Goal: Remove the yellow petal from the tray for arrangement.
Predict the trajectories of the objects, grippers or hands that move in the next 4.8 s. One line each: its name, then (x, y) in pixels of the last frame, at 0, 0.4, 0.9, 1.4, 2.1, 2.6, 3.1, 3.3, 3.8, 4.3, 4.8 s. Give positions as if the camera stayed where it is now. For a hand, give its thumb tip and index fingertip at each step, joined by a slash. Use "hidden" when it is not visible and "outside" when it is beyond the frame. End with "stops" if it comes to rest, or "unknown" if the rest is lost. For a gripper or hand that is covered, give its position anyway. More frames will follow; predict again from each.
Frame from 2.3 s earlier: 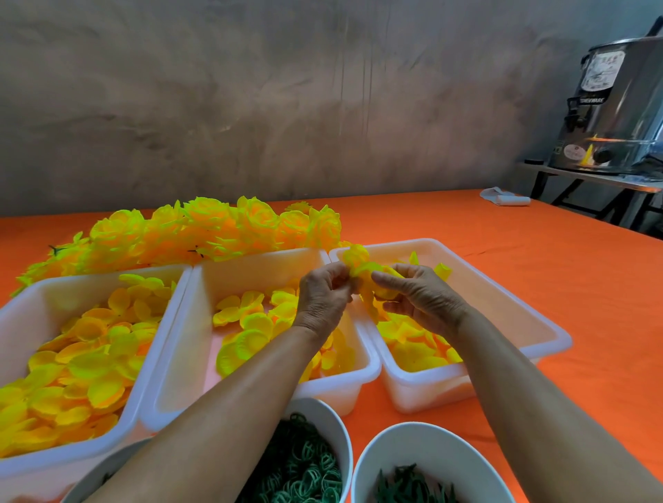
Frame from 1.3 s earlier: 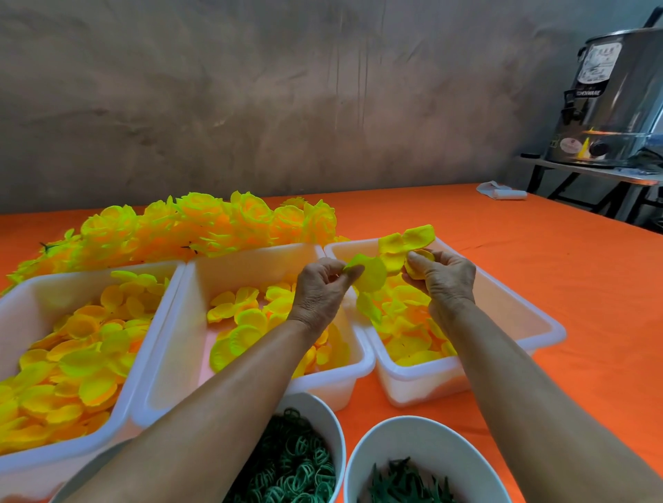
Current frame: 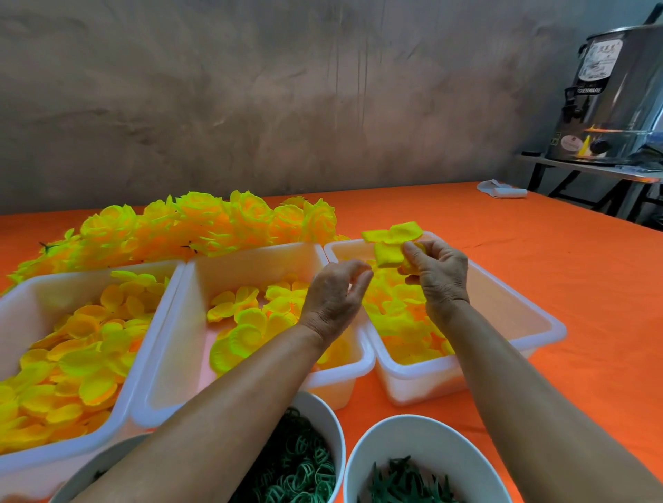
large yellow fabric petal layers: (392, 242) (382, 264) (383, 262) (379, 267) (376, 269) (362, 266) (366, 259) (375, 253) (387, 247) (392, 246) (374, 245)
left hand: (368, 269)/(367, 267) (390, 277)/(368, 261) (355, 274)/(356, 265) (379, 276)/(364, 271) (367, 272)/(362, 268) (339, 255)/(339, 263) (343, 263)/(337, 263) (337, 260)/(339, 262) (340, 256)/(339, 265) (357, 260)/(335, 272) (374, 271)/(345, 285)
right hand: (406, 244)/(408, 250) (386, 255)/(389, 261) (385, 258)/(382, 257) (373, 255)/(386, 271) (366, 260)/(382, 271) (370, 267)/(372, 262) (369, 268)/(380, 267) (383, 266)/(388, 261) (403, 260)/(388, 236) (407, 266)/(387, 257) (370, 263)/(370, 273)

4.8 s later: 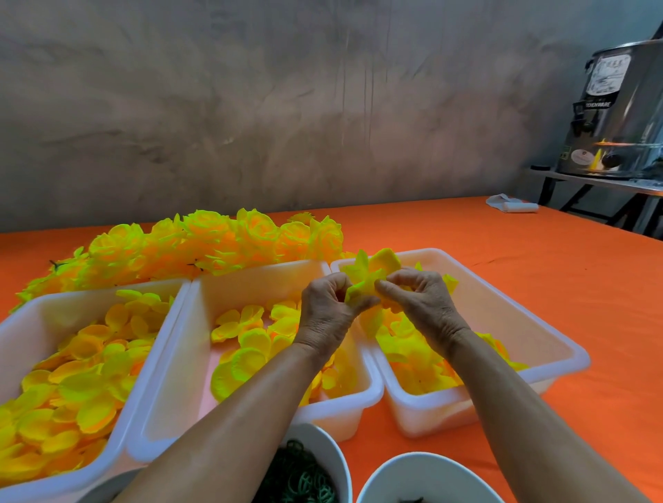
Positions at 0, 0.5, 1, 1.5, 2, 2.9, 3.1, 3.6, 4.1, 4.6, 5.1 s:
large yellow fabric petal layers: (381, 264) (429, 258) (391, 253) (407, 264) (441, 282) hidden hidden hidden hidden hidden hidden
large yellow-green fabric petal: (359, 280) (330, 276) (370, 295) (357, 289) (373, 290) (371, 295) (369, 301) (385, 291) (382, 296) (397, 299) (395, 306)
left hand: (381, 292)/(352, 306) (333, 262)/(330, 271) (361, 273)/(365, 281) (347, 269)/(353, 274) (351, 284)/(357, 275) (354, 285)/(348, 271) (359, 284)/(353, 281) (364, 295)/(362, 292) (359, 284)/(352, 295) (337, 265)/(349, 283) (312, 248)/(325, 264)
right hand: (377, 283)/(378, 294) (430, 259)/(426, 274) (391, 268)/(385, 278) (408, 268)/(404, 270) (457, 293)/(464, 265) (411, 247)/(393, 269) (374, 280)/(366, 279) (385, 292)/(387, 281) (385, 296)/(386, 280) (408, 303)/(401, 276) (392, 332)/(408, 293)

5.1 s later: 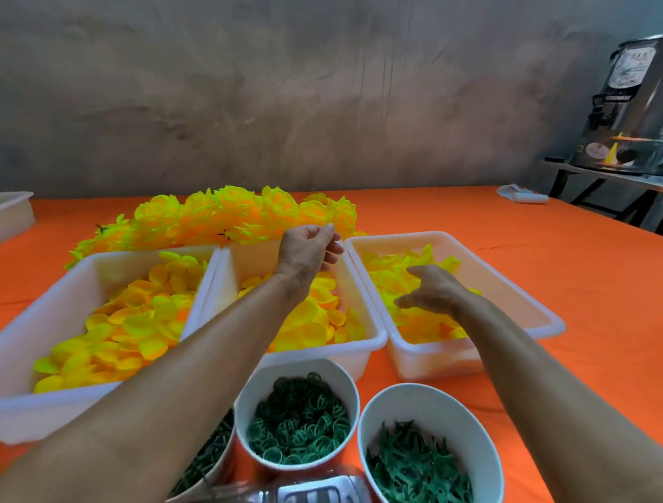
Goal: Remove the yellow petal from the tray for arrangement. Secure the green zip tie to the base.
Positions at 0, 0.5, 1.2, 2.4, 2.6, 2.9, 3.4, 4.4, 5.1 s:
small green plastic stem piece: hidden hidden hidden (199, 407) (210, 415) (206, 441) (194, 467) (183, 478) (185, 473)
left hand: (330, 224)/(341, 238) (217, 304)/(220, 316) (161, 446)/(181, 427) (201, 417)/(187, 410) (177, 429)/(173, 448) (204, 483)/(188, 481) (201, 489)/(197, 495) (210, 484)/(201, 489) (209, 483)/(198, 499)
right hand: (395, 302)/(411, 270) (313, 303)/(303, 288) (198, 413)/(188, 409) (201, 402)/(204, 393) (221, 410)/(205, 402) (210, 457)/(200, 420) (196, 495)/(188, 457) outside/(176, 465) outside/(176, 465)

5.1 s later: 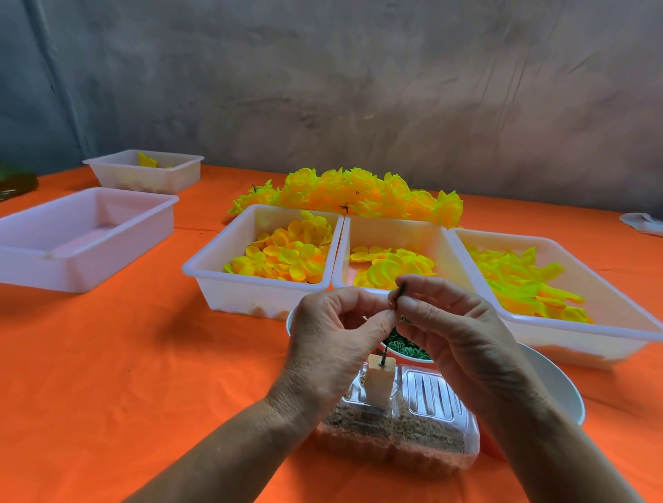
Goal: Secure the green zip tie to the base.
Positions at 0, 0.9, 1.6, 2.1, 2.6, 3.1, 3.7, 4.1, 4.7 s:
small green plastic stem piece: (400, 292) (397, 294) (397, 292) (392, 311) (388, 338) (389, 341) (393, 345) (392, 351) (386, 349)
left hand: (400, 311)/(402, 310) (400, 311)/(400, 310) (403, 307)/(399, 312) (384, 311)/(389, 314) (396, 342)/(389, 340) (391, 338)/(388, 344) (392, 344)/(387, 350) (396, 354)/(391, 353) (292, 250)/(287, 248)
right hand: (405, 310)/(396, 287) (403, 301)/(400, 286) (396, 308)/(396, 285) (387, 324)/(384, 310) (381, 349)/(380, 347) (382, 352)/(383, 352) (391, 353)/(394, 347) (390, 350)/(387, 348) (379, 343)/(371, 335)

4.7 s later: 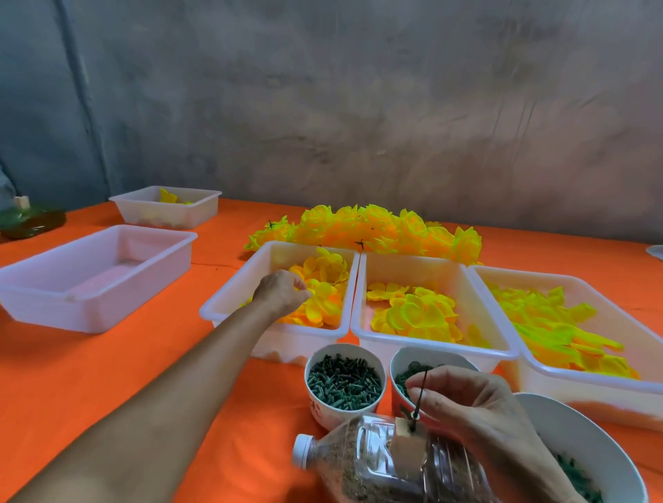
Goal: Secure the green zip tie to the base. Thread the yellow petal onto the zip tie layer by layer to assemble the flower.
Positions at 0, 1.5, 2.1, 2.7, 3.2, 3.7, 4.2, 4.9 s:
yellow four-lobed fabric petal: hidden (397, 287) (423, 314) (429, 329) (417, 343) (421, 350) (418, 371) (425, 376)
left hand: (309, 291)/(304, 289) (374, 275)/(374, 264) (390, 320)/(397, 306) (433, 333)/(431, 317) (417, 335)/(413, 330) (412, 343)/(409, 336) (408, 355)/(403, 355) (414, 349)/(409, 345)
right hand: (408, 410)/(398, 397) (411, 306)/(424, 278) (425, 320)/(429, 297) (423, 341)/(434, 313) (418, 347)/(428, 342) (417, 349)/(423, 341) (416, 366)/(426, 364) (429, 365)/(437, 364)

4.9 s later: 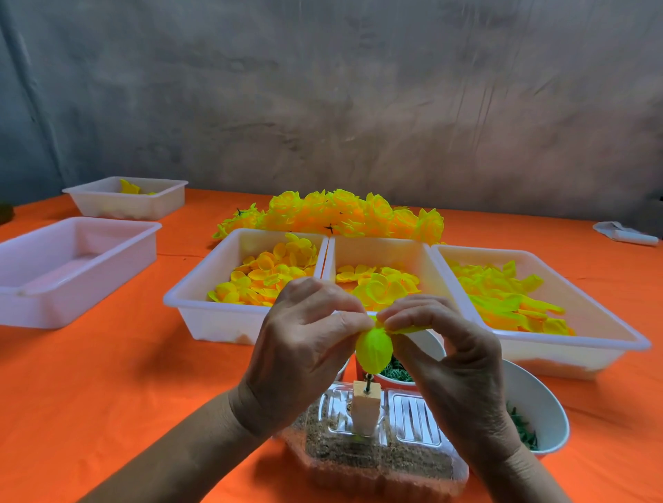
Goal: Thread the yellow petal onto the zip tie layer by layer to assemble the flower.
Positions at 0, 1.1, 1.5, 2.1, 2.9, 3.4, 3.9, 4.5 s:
yellow four-lobed fabric petal: (375, 340) (379, 342) (377, 351) (373, 370) (368, 381) (367, 389) (370, 391) (371, 393)
left hand: (365, 316)/(362, 314) (368, 318)/(360, 315) (368, 327)/(358, 323) (366, 345)/(358, 343) (361, 353)/(356, 356) (357, 366)/(353, 368) (341, 385)/(362, 370) (375, 372)/(374, 369)
right hand: (379, 330)/(385, 327) (382, 329)/(383, 327) (378, 336)/(381, 336) (377, 359)/(377, 352) (374, 367)/(375, 370) (377, 376)/(373, 377) (379, 384)/(373, 370) (382, 391)/(379, 386)

